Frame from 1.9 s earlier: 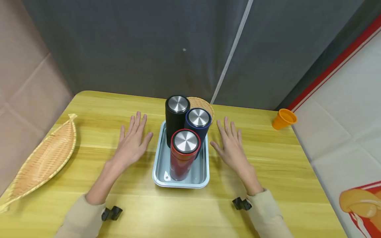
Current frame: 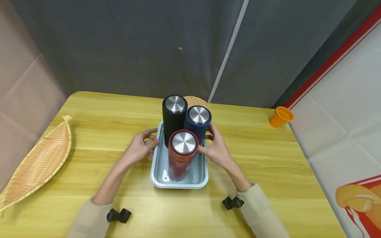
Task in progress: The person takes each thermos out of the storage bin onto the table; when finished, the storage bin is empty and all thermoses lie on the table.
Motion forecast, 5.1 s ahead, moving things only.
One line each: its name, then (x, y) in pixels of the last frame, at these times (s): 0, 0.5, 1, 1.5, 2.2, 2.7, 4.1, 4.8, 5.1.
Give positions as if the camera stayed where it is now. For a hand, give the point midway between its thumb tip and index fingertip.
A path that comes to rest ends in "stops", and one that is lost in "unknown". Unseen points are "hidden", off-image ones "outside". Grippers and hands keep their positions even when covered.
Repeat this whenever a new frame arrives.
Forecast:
blue thermos: (197, 127) (205, 115) (212, 103) (235, 109) (223, 116) stops
right hand: (197, 133) (205, 120) (214, 105) (236, 110) (225, 115) (225, 116) (219, 138) (181, 155) (181, 155)

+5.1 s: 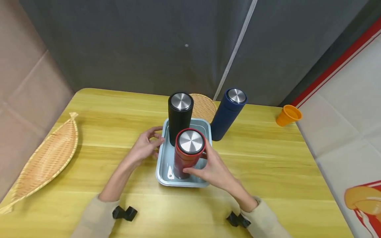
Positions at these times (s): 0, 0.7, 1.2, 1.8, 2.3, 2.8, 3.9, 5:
red thermos: (188, 154) (195, 142) (210, 130) (233, 125) (250, 124) (251, 123) (247, 118) (247, 119)
right hand: (187, 153) (195, 142) (211, 132) (235, 127) (252, 124) (255, 122) (250, 116) (256, 127)

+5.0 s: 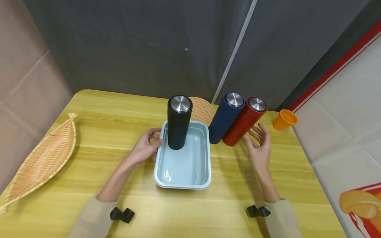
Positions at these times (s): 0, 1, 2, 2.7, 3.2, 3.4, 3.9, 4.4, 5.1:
black thermos: (179, 122) (179, 122) (179, 122) (178, 123) (181, 123) (184, 123) (188, 123) (192, 124) (221, 116)
right hand: (253, 130) (213, 128) (182, 118) (176, 121) (179, 122) (181, 122) (186, 123) (190, 124) (219, 117)

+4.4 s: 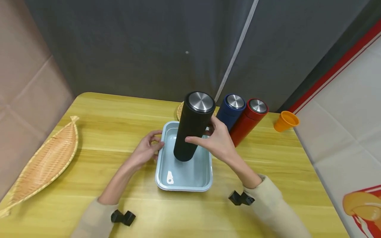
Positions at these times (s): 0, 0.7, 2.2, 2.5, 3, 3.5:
black thermos: (193, 126) (222, 118) (270, 137) (272, 134) (268, 125) (267, 125)
right hand: (191, 126) (220, 119) (269, 137) (273, 131) (269, 123) (267, 122)

